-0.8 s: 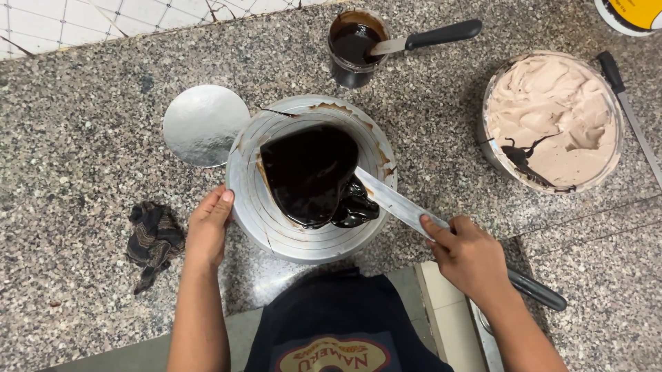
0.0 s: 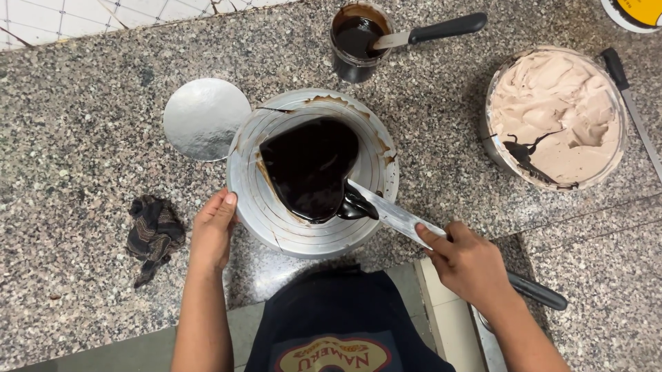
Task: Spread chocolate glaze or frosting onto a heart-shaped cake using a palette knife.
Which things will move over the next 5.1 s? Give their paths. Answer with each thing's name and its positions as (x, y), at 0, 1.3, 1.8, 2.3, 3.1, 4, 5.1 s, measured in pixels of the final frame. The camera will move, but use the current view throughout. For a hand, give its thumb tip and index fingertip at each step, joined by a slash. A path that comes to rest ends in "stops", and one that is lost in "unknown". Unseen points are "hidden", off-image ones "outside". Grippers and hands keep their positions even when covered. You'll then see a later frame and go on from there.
long palette knife with black handle: (455, 246) (518, 248) (545, 229) (616, 287) (529, 230) (519, 216) (276, 254)
round metal cake turntable: (312, 174) (309, 167) (324, 161) (327, 160) (312, 164) stops
left hand: (232, 195)/(243, 187) (226, 202)/(235, 197) (224, 204)/(233, 199) (222, 205)/(231, 199) (200, 216)/(206, 212) (111, 223)/(109, 220) (172, 238)/(154, 220)
right hand: (428, 251)/(417, 227) (528, 268)/(515, 241) (553, 214)/(538, 217) (601, 257)/(590, 268) (521, 243)/(537, 221) (501, 228)/(525, 211) (299, 268)/(295, 276)

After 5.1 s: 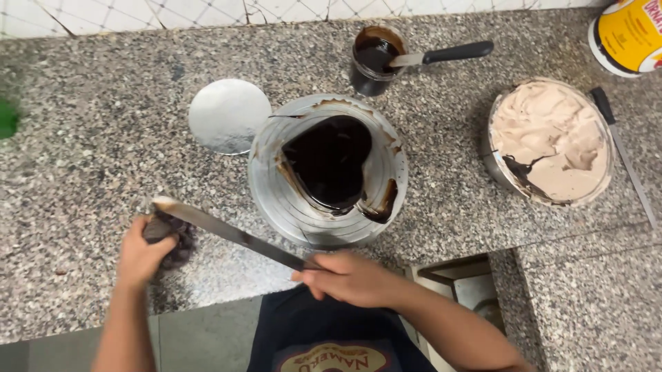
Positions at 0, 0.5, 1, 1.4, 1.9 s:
long palette knife with black handle: (284, 258) (229, 252) (303, 296) (474, 212) (469, 211)
dark crumpled cloth: (170, 238) (204, 247) (139, 219) (156, 227) (156, 227)
left hand: (176, 240)/(161, 221) (201, 231)/(199, 225) (140, 202)/(106, 203) (224, 186)/(233, 178) (238, 178)/(249, 172)
right hand: (306, 273)/(300, 282) (243, 269)/(248, 267) (333, 314)/(305, 291) (461, 226)/(473, 199) (445, 212)/(450, 192)

